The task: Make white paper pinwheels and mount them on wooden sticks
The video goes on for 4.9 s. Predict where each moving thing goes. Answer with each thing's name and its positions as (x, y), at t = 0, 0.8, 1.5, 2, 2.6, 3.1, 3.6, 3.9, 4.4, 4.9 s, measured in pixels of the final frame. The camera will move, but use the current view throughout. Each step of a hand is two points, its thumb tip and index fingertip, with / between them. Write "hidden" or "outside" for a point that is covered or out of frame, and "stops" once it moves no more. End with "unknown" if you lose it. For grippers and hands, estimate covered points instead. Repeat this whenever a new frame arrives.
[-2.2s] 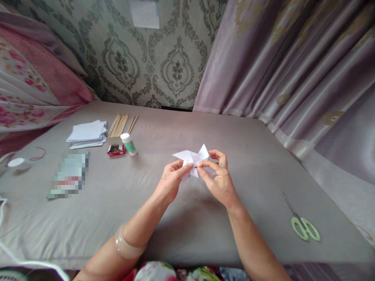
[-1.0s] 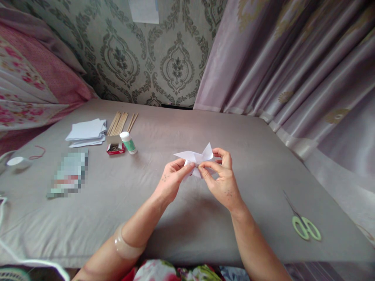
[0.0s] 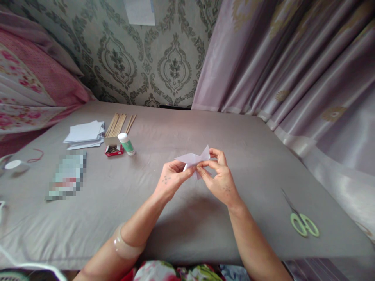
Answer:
right hand: (198, 167)/(197, 169) (196, 165)/(202, 153) (195, 164)/(194, 164) (200, 166)/(198, 165) (199, 167)/(196, 169) stops

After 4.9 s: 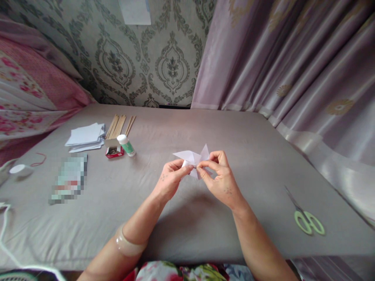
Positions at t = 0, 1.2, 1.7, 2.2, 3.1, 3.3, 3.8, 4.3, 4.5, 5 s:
white paper pinwheel: (194, 160) (193, 158) (192, 158) (195, 161) (192, 158) (193, 159) (193, 163) (185, 161) (186, 163) (191, 166)
left hand: (195, 167)/(197, 167) (196, 166)/(197, 162) (195, 166)/(195, 161) (195, 164)/(195, 161) (196, 165)/(194, 166) (197, 166)/(196, 165) (195, 167)/(195, 167) (186, 160)/(185, 160) (187, 164)/(187, 163) (191, 167)/(193, 168)
right hand: (200, 168)/(197, 168) (198, 166)/(197, 167) (199, 166)/(197, 167) (203, 161)/(203, 153) (196, 167)/(191, 166) (197, 167)/(191, 166) (198, 168)/(194, 169) (192, 166)/(192, 163) (189, 171)/(190, 171) (193, 169)/(194, 169)

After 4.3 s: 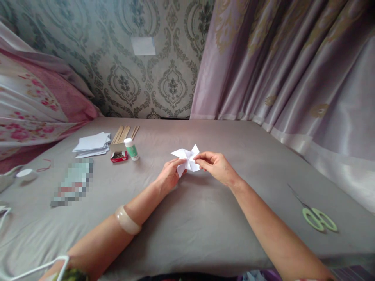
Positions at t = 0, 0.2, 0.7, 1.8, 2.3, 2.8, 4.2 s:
white paper pinwheel: (187, 159) (188, 161) (194, 164) stops
left hand: (188, 159)/(187, 159) (190, 162)/(190, 162) (194, 164)/(196, 166) stops
right hand: (195, 161)/(194, 160) (192, 167)/(193, 169) (196, 167)/(197, 168) (196, 166)/(197, 168) (196, 166)/(197, 167) (196, 167)/(198, 168) (195, 166)/(197, 165)

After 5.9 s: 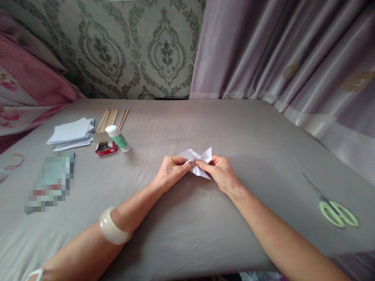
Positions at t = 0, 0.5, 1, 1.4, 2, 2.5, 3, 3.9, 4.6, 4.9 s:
white paper pinwheel: (197, 162) (197, 162) (194, 154) (195, 160) (198, 154) (213, 151) (226, 151) (214, 153) (201, 148) (201, 151)
wooden stick: hidden hidden hidden hidden hidden hidden hidden (65, 54) (163, 131) (179, 140)
small metal thumbtack: hidden hidden (193, 156) hidden hidden hidden hidden hidden (203, 149) (200, 152)
left hand: (198, 164)/(196, 169) (197, 163)/(196, 169) (193, 154)/(194, 157) (195, 157)/(193, 159) (80, 107)/(89, 115) (120, 126)/(117, 126) unknown
right hand: (195, 162)/(197, 163) (194, 162)/(197, 163) (194, 160)/(194, 154) (193, 162)/(194, 157) (198, 158)/(202, 156) (211, 145)/(213, 153) (208, 153)/(217, 156) (206, 147)/(209, 156) (206, 152)/(204, 151) (203, 154)/(201, 154)

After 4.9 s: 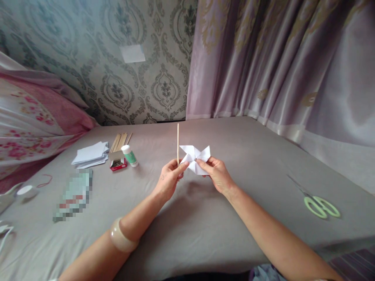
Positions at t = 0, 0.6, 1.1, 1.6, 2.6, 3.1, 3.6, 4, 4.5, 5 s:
white paper pinwheel: (195, 159) (194, 165) (194, 165) (195, 163) (222, 157) (221, 158) (220, 160) (218, 160) stops
wooden stick: (178, 151) (178, 156) (178, 156) (176, 162) (194, 176) (195, 178) (197, 179) stops
left hand: (187, 161)/(188, 163) (188, 167)/(188, 171) (188, 166)/(188, 171) (181, 161)/(183, 163) (197, 173)/(202, 170) (199, 177)/(199, 172) (202, 181)/(200, 175) (203, 180)/(203, 176) stops
right hand: (196, 160)/(197, 162) (193, 164)/(194, 165) (193, 164)/(194, 164) (196, 161)/(195, 161) (220, 158)/(221, 156) (219, 158)/(220, 157) (218, 158)/(219, 160) (217, 159)/(218, 163) stops

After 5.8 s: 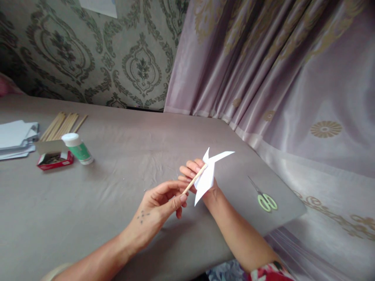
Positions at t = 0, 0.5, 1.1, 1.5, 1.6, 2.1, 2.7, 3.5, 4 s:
white paper pinwheel: (208, 172) (207, 171) (206, 172) (206, 172) (206, 172) (201, 169) (202, 168) (181, 154) (175, 150)
wooden stick: (186, 191) (183, 190) (182, 190) (182, 189) (182, 189) (180, 185) (180, 183) (167, 185) (160, 188)
small metal thumbtack: hidden hidden hidden hidden hidden hidden hidden (183, 155) (175, 149)
left hand: (188, 197)/(191, 188) (185, 195)/(188, 188) (186, 195)/(187, 189) (186, 194)/(188, 189) (186, 194)/(187, 189) (183, 192)/(184, 187) (183, 191)/(184, 189) (174, 179)/(174, 173) (171, 177)/(169, 171)
right hand: (203, 163)/(204, 171) (203, 161)/(204, 171) (202, 161)/(205, 170) (201, 161)/(203, 172) (201, 161)/(202, 173) (199, 167)/(196, 164) (198, 164)/(196, 168) (185, 153)/(181, 155) (192, 151)/(186, 155)

